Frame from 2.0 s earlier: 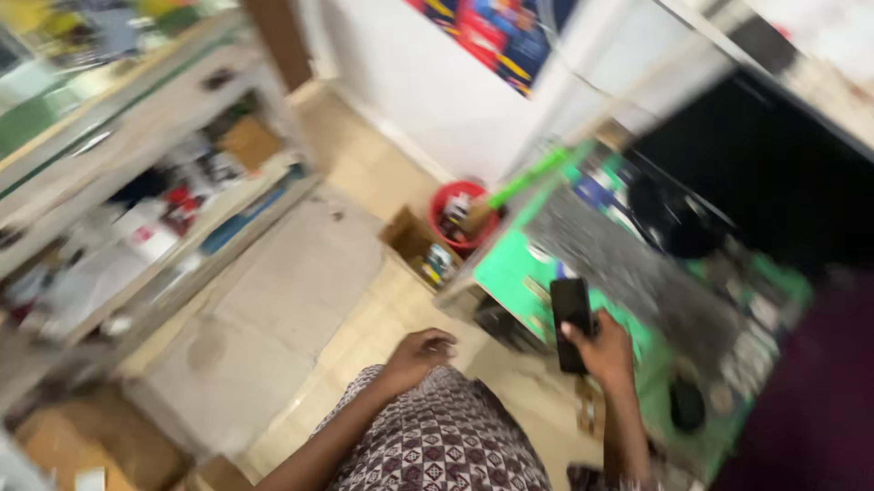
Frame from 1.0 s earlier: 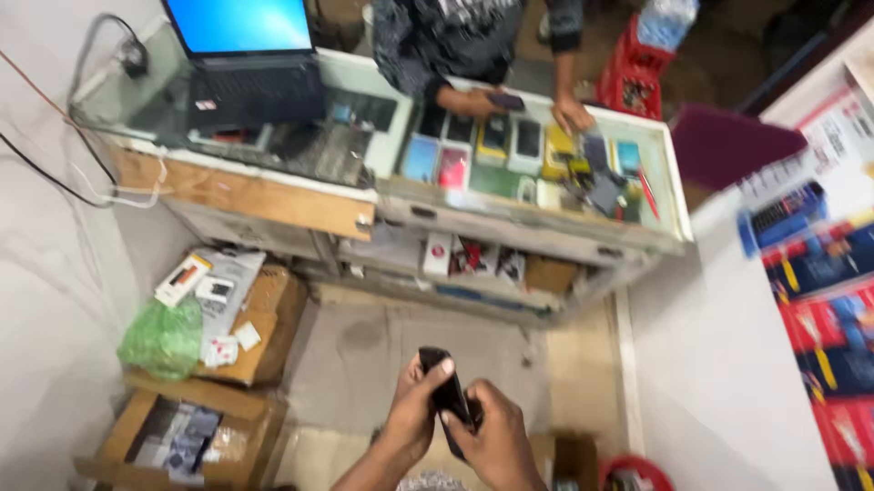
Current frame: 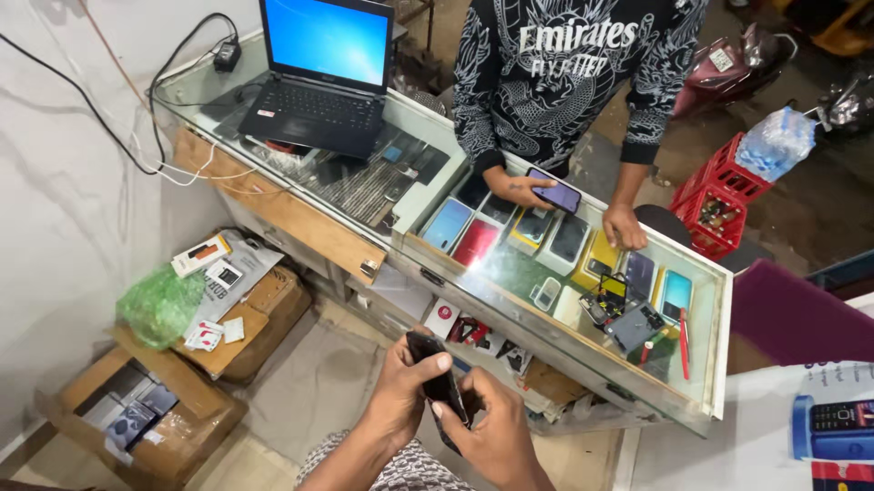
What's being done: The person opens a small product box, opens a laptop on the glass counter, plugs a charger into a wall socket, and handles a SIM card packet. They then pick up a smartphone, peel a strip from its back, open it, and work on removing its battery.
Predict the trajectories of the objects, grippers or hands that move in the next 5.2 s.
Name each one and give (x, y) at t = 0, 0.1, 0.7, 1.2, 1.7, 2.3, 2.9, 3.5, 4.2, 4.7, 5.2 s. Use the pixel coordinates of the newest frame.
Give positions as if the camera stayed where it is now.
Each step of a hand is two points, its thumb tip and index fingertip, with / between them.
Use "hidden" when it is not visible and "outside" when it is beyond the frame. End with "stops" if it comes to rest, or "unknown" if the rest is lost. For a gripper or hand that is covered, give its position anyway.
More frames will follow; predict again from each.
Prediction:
black smartphone with pink rubber band: (440, 386) (446, 383) (443, 355) (395, 362) (391, 377) (407, 382) (413, 375) (415, 364) (410, 356) (402, 376) (415, 379)
left hand: (445, 357)/(434, 352) (452, 350)/(441, 343) (451, 310)/(451, 298) (407, 319)/(405, 317) (407, 336)/(407, 329) (426, 342)/(423, 335) (431, 337)/(432, 331) (390, 312)/(408, 317) (373, 339)/(405, 326) (367, 349)/(407, 338) (401, 371)/(417, 345)
right hand: (439, 407)/(461, 397) (449, 407)/(467, 392) (470, 363)/(467, 355) (422, 369)/(422, 363) (416, 386)/(418, 381) (435, 392)/(438, 385) (442, 387)/(444, 381) (419, 409)/(424, 370) (436, 348)/(422, 337) (438, 332)/(465, 299) (454, 344)/(458, 325)

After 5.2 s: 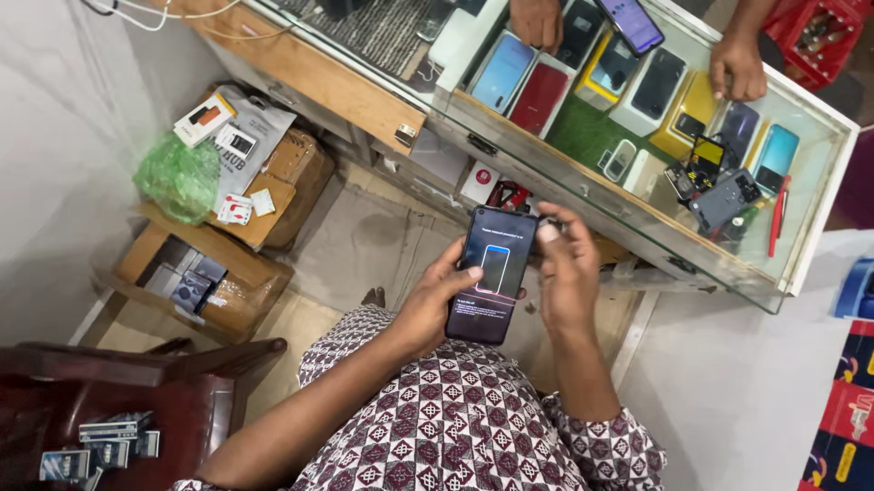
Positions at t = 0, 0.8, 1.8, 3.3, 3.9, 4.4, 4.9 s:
black smartphone with pink rubber band: (492, 277) (503, 284) (518, 294) (508, 274) (522, 264) (523, 250) (519, 254)
left hand: (478, 271)/(490, 236) (493, 276)/(507, 247) (510, 284)/(526, 257) (479, 231)/(539, 254) (495, 219)/(556, 258) (492, 206)/(559, 223) (489, 213)/(549, 231)
right hand: (537, 237)/(538, 211) (542, 264)/(534, 245) (568, 267)/(558, 249) (569, 235)/(565, 215) (594, 232)/(590, 218) (544, 271)/(601, 191) (540, 251)/(626, 183)

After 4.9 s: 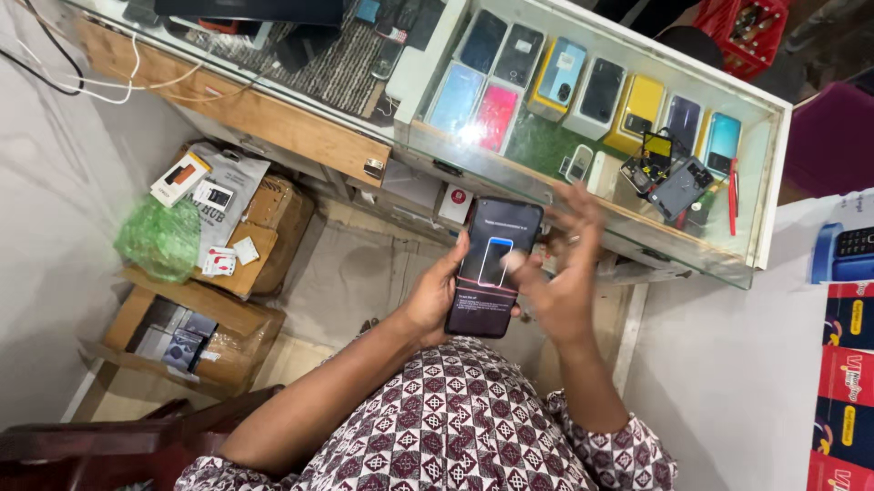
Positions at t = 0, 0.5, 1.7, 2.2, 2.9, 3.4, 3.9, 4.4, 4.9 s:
black smartphone with pink rubber band: (493, 267) (487, 262) (476, 247) (490, 263) (479, 251) (486, 252) (457, 267) (462, 279) (465, 277)
left hand: (459, 232)/(517, 241) (452, 225)/(515, 231) (435, 208)/(506, 212) (454, 229)/(516, 241) (438, 215)/(509, 224) (453, 215)/(502, 215) (466, 224)/(454, 208) (477, 236)/(460, 231) (486, 237)/(466, 233)
right hand: (509, 261)/(577, 188) (477, 297)/(549, 215) (495, 317)/(511, 278) (478, 280)/(504, 225) (473, 325)/(489, 281) (510, 276)/(507, 268) (475, 294)/(480, 279) (487, 281)/(486, 275) (490, 281)/(491, 277)

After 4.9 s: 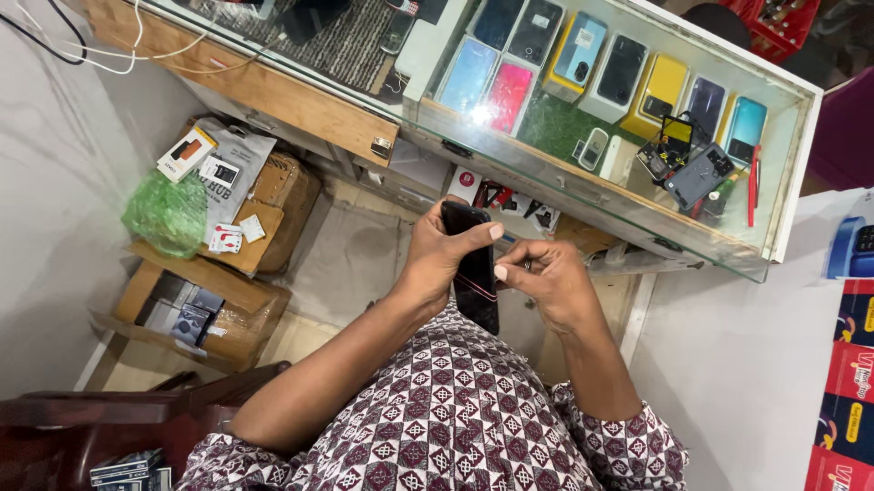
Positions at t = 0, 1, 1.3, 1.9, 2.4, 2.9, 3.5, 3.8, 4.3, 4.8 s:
black smartphone with pink rubber band: (472, 267) (483, 266) (476, 265) (481, 265) (498, 257) (515, 281) (516, 289) (517, 286) (506, 269) (504, 245)
left hand: (496, 228)/(475, 223) (516, 237)/(488, 223) (508, 230)/(485, 223) (514, 234)/(491, 226) (542, 263)/(497, 236) (548, 339)/(499, 279) (549, 355)/(486, 295) (547, 350)/(489, 296) (549, 291)/(487, 243) (546, 236)/(488, 216)
right hand: (498, 271)/(499, 267) (505, 253)/(572, 220) (487, 276)/(541, 212) (490, 268)/(518, 215) (501, 260)/(523, 238) (515, 319)/(560, 302) (522, 329)/(561, 320) (514, 321)/(561, 303) (518, 281)/(566, 256) (517, 261)/(580, 215)

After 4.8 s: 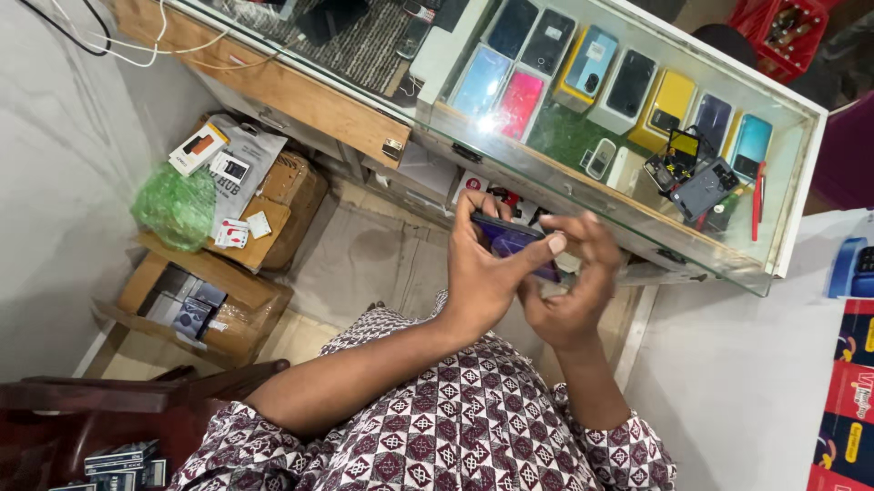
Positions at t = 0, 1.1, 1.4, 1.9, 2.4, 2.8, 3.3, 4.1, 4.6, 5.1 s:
black smartphone with pink rubber band: (515, 248) (527, 266) (526, 252) (518, 244) (528, 241) (584, 258) (616, 280) (546, 309) (536, 317) (540, 321)
left hand: (557, 240)/(499, 219) (549, 228)/(513, 210) (544, 203)/(509, 194) (532, 193)/(498, 188) (501, 192)/(512, 186) (548, 213)/(575, 220) (611, 265)/(610, 238) (532, 246)/(605, 277) (531, 285)/(587, 287) (534, 291)/(573, 319)
right hand: (526, 265)/(592, 220) (547, 250)/(536, 222) (557, 262)/(556, 219) (520, 280)/(534, 246) (524, 283)/(535, 239) (577, 303)/(582, 260) (601, 318)/(615, 282) (580, 309)/(596, 304) (570, 310)/(579, 301) (574, 319)/(593, 310)

